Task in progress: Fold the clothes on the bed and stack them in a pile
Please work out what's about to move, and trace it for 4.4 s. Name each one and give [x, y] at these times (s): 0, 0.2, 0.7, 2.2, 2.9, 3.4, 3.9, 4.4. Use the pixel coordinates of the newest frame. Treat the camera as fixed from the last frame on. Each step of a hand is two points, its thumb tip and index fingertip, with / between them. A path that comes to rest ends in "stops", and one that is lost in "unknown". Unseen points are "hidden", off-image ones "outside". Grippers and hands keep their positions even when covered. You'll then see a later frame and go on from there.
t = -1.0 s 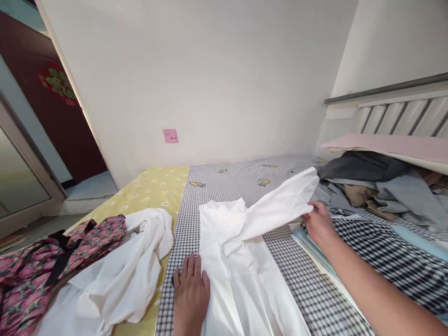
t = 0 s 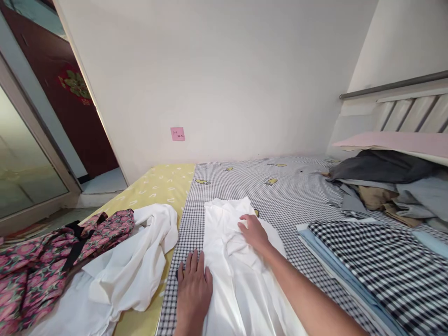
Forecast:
white long-sleeved buttoned garment: [239, 266] [236, 264] [244, 264] [248, 299] [248, 299] [252, 295] [248, 293] [252, 323]
left hand: [202, 269]/[202, 253] [202, 270]/[202, 253] [202, 269]/[202, 253] [187, 286]/[194, 278] outside outside outside outside
right hand: [242, 226]/[241, 222] [239, 226]/[239, 224] [318, 191]/[317, 188] outside outside outside outside outside

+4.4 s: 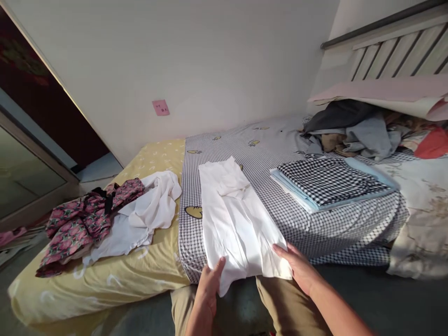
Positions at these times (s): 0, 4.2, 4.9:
white long-sleeved buttoned garment: [236, 224] [247, 261] [244, 255]
left hand: [225, 255]/[227, 259] outside outside
right hand: [271, 244]/[269, 241] [344, 320]/[332, 305] [290, 309]/[287, 313]

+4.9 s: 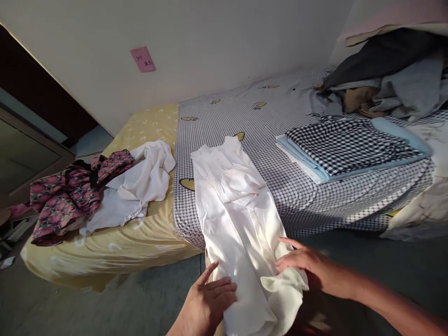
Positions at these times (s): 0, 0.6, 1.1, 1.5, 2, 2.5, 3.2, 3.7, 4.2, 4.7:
white long-sleeved buttoned garment: [239, 224] [232, 201] [231, 202] [231, 201] [232, 203] [236, 204] [232, 210] [239, 228] stops
left hand: [227, 295]/[240, 296] [211, 232]/[212, 230] [210, 233]/[201, 223] [251, 262]/[257, 249] [207, 238]/[202, 228] [197, 253]/[191, 245] [211, 256]/[216, 250] unknown
right hand: [283, 275]/[279, 278] [275, 217]/[270, 215] [269, 216]/[268, 211] [268, 216]/[268, 210] [269, 218]/[269, 210] [290, 225]/[291, 220] [271, 231]/[266, 228] [293, 275]/[285, 262] [272, 258]/[255, 245] [280, 265]/[274, 264]

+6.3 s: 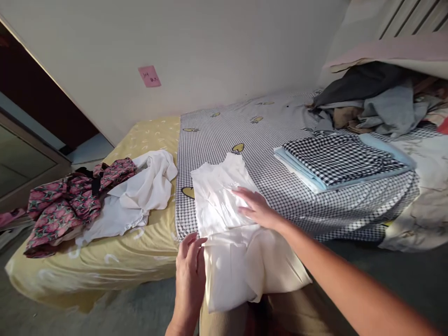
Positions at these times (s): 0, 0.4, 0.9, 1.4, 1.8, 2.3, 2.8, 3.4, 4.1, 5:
white long-sleeved buttoned garment: [238, 233] [240, 231] [237, 230] [227, 189] [224, 190] [222, 190] [224, 186] [222, 187] [221, 184] [221, 183]
left hand: [198, 248]/[204, 242] [188, 278]/[197, 258] [226, 287]/[220, 277] [193, 171]/[203, 179] [192, 165]/[197, 170] [195, 166]/[198, 172] [202, 189]/[192, 184] [190, 187]/[193, 175] [213, 184]/[206, 175] [213, 183]/[207, 174]
right hand: [242, 204]/[234, 191] [314, 251]/[295, 239] [280, 250]/[273, 253] [249, 163]/[247, 172] [236, 160]/[237, 157] [220, 171]/[217, 165] [221, 174]/[220, 169] [225, 176]/[221, 170] [254, 157]/[253, 161] [248, 159]/[245, 168]

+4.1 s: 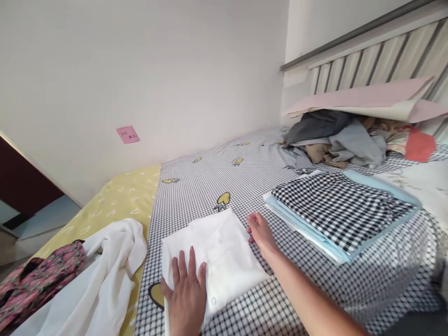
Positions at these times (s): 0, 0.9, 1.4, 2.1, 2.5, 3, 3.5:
left hand: [200, 266]/[190, 249] [200, 265]/[192, 249] [198, 266]/[189, 249] [199, 268]/[192, 251] [200, 267]/[193, 251] [185, 256]/[188, 248] [177, 263]/[176, 250]
right hand: [246, 216]/[247, 219] [240, 218]/[239, 231] [233, 224]/[234, 224] [209, 237]/[206, 225] [213, 241]/[210, 231] stops

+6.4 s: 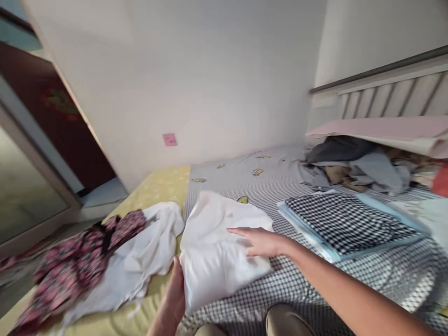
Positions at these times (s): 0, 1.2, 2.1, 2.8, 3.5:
white long-sleeved buttoned garment: [223, 247] [230, 263] [234, 330] [241, 304] [232, 289]
left hand: [171, 263]/[188, 256] [195, 240]/[194, 239] [146, 334]/[147, 331] [183, 258]/[175, 267] outside
right hand: [248, 249]/[230, 228] [249, 227]/[255, 218] [299, 271]/[296, 272] [245, 231]/[247, 232] [286, 314]/[280, 294]

